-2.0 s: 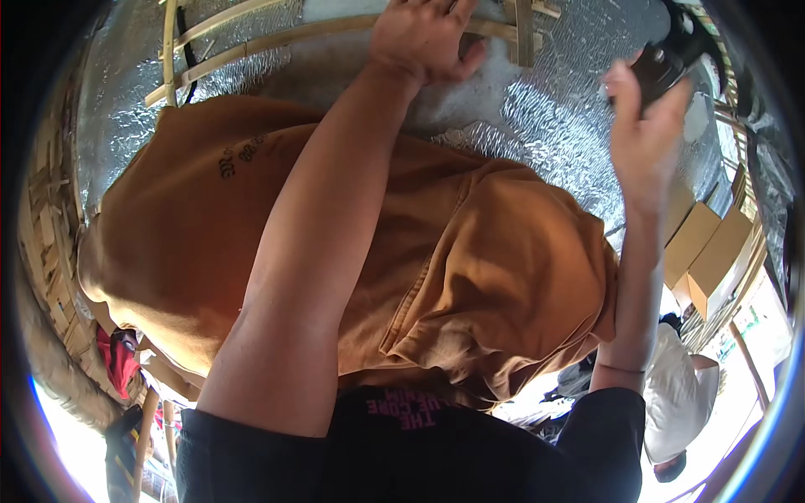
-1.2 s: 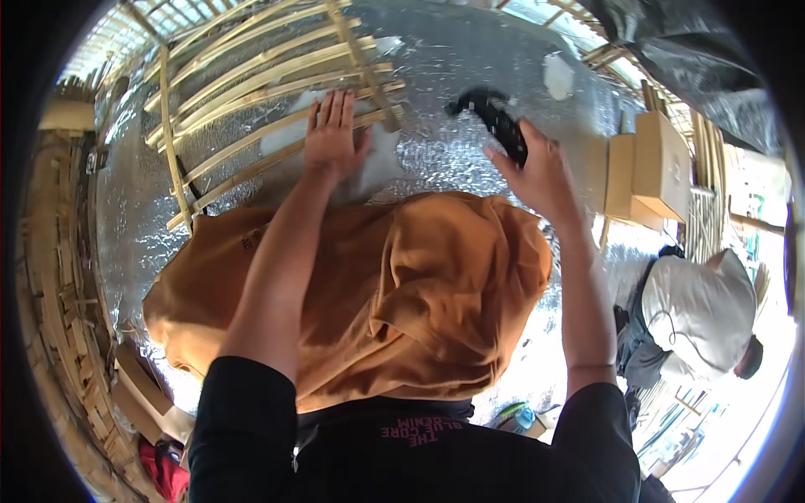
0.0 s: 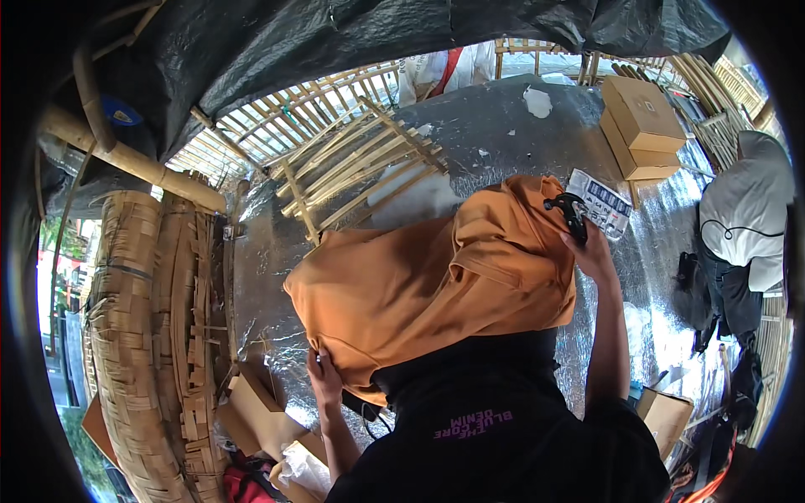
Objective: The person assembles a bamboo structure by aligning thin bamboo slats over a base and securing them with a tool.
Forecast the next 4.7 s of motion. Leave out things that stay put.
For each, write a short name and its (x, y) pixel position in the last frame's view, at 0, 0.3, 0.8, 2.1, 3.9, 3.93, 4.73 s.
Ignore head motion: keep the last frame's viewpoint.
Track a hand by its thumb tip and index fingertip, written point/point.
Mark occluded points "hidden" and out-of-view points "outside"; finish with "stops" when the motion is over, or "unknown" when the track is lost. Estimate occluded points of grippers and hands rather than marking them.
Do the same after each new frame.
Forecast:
black multi-tool hammer: (572, 216) (580, 216) (587, 211) (398, 213) (383, 209) (382, 210) (359, 214)
left hand: (319, 348)/(320, 345) (324, 359)/(330, 360) (325, 369)/(321, 361) (414, 216)/(418, 218) (367, 199)/(384, 200) (366, 199)/(382, 200) (340, 214)/(355, 209)
right hand: (565, 233)/(574, 219) (570, 235)/(578, 219) (581, 224)/(588, 223) (414, 240)/(412, 223) (404, 222)/(405, 208) (404, 221)/(406, 209) (408, 239)/(408, 230)

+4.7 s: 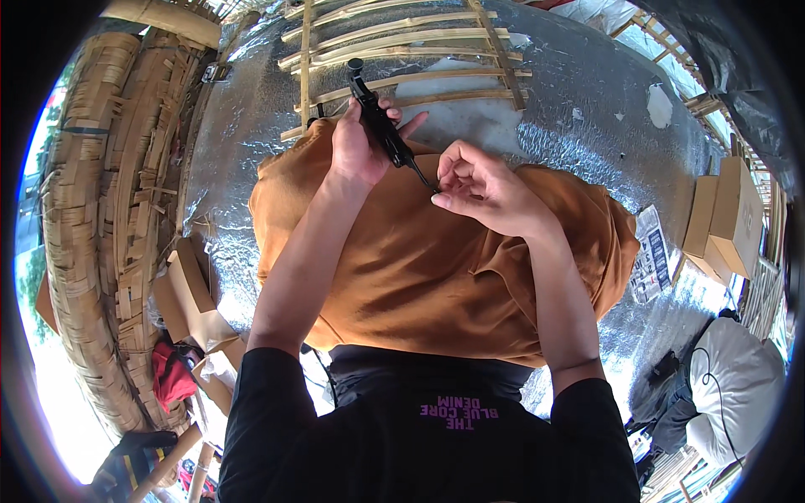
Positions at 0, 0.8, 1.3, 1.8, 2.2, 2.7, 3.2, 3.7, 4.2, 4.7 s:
black multi-tool hammer: (379, 118) (405, 121) (422, 131) (436, 141) (437, 135) (305, 80) (286, 130) (296, 140) (302, 141) (248, 122)
left hand: (351, 100)/(376, 102) (377, 91)/(411, 101) (404, 91)/(439, 106) (425, 100)/(457, 121) (445, 117)/(461, 120) (344, 72)/(327, 54) (294, 136)/(284, 121) (307, 147)/(298, 133) (314, 159)/(301, 142) (262, 128)/(251, 128)
right hand: (437, 201)/(443, 184) (420, 227)/(427, 159) (414, 238)/(424, 176) (423, 179)/(431, 178) (427, 170)/(428, 172) (436, 163)/(447, 151) (434, 186)/(442, 164) stops

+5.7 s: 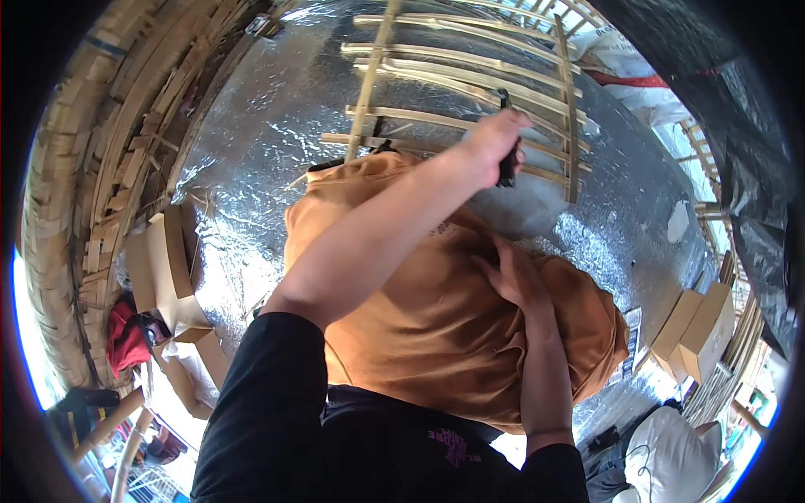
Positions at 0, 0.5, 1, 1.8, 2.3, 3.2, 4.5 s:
black multi-tool hammer: (507, 138) (506, 106) (470, 54) (518, 73) (518, 73) (522, 75) (517, 83)
left hand: (527, 122)/(520, 129) (522, 104)/(521, 112) (493, 57)/(482, 63) (532, 82)/(512, 78) (531, 83)/(509, 79) (535, 92)/(507, 84) (533, 97)/(515, 98)
right hand: (475, 261)/(487, 232) (503, 210)/(509, 176) (499, 88)/(497, 95) (474, 108)/(491, 92) (473, 111)/(485, 95) (474, 117)/(487, 101) (583, 140)/(607, 137)

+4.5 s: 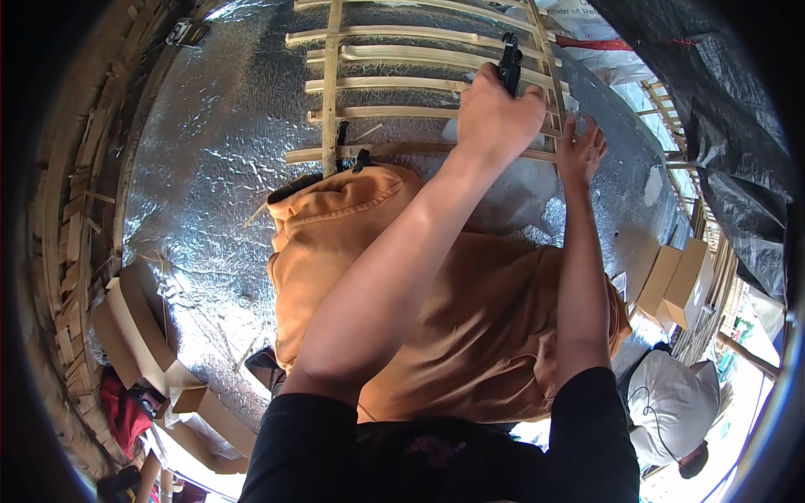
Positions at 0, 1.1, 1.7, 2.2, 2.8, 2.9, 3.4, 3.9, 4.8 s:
black multi-tool hammer: (508, 73) (496, 101) (489, 98) (491, 95) stops
left hand: (531, 92)/(503, 88) (515, 116)/(491, 117) (514, 110)/(492, 115) (514, 105)/(495, 114) (513, 98)/(497, 107) (513, 96)/(497, 105) (516, 99)/(498, 108) stops
right hand: (563, 119)/(586, 114) (569, 133)/(565, 159) (568, 133)/(568, 154) (555, 143)/(554, 161) (559, 143)/(551, 161) (561, 144)/(551, 159) (559, 145)/(540, 158) (559, 142)/(535, 151) (559, 137)/(535, 143)

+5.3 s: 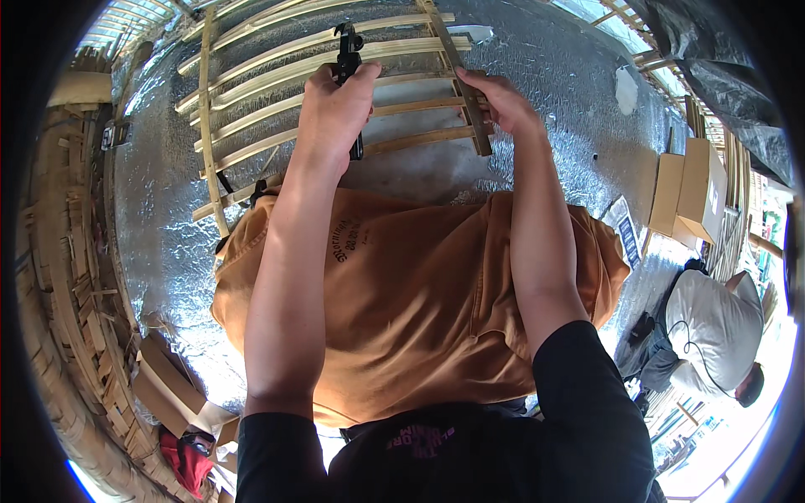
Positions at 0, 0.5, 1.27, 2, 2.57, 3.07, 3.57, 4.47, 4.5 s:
black multi-tool hammer: (347, 68) (347, 65) (340, 59) (337, 59) (344, 75) (378, 128) (374, 113) (398, 93) (389, 91)
bamboo slat frame: (327, 75) (326, 72) (411, 65) (420, 60) stops
left hand: (377, 65)/(363, 86) (376, 65)/(362, 84) (370, 54)/(358, 70) (368, 52)/(356, 65) (365, 69)/(357, 82) (394, 99)/(387, 111) (390, 88)/(388, 102) (416, 82)/(420, 100) (412, 82)/(415, 98)
right hand: (460, 72)/(456, 85) (451, 77)/(462, 80) (528, 112)/(535, 119) (541, 137)/(561, 120) (535, 160)/(540, 145) (526, 160)/(531, 145) (524, 162)/(528, 147) (412, 143)/(417, 92) (408, 144)/(413, 94)

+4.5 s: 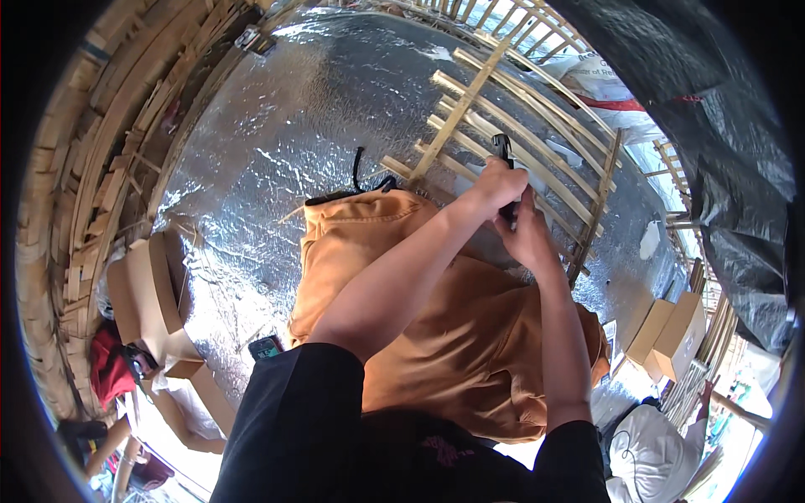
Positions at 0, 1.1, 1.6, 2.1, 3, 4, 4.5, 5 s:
black multi-tool hammer: (506, 171) (520, 191) (506, 189) (507, 187) (508, 190) (511, 189) (525, 69) (500, 84)
left hand: (523, 174)/(515, 185) (530, 204)/(515, 199) (471, 146)/(447, 116) (455, 127)/(424, 94) (470, 146)/(431, 95) unknown
right hand: (501, 215)/(521, 183) (504, 209)/(511, 204) (499, 198)/(495, 206) (501, 198)/(495, 208) (501, 199)/(497, 209) (504, 205)/(500, 210) (512, 91)/(522, 83) (490, 103)/(502, 94)

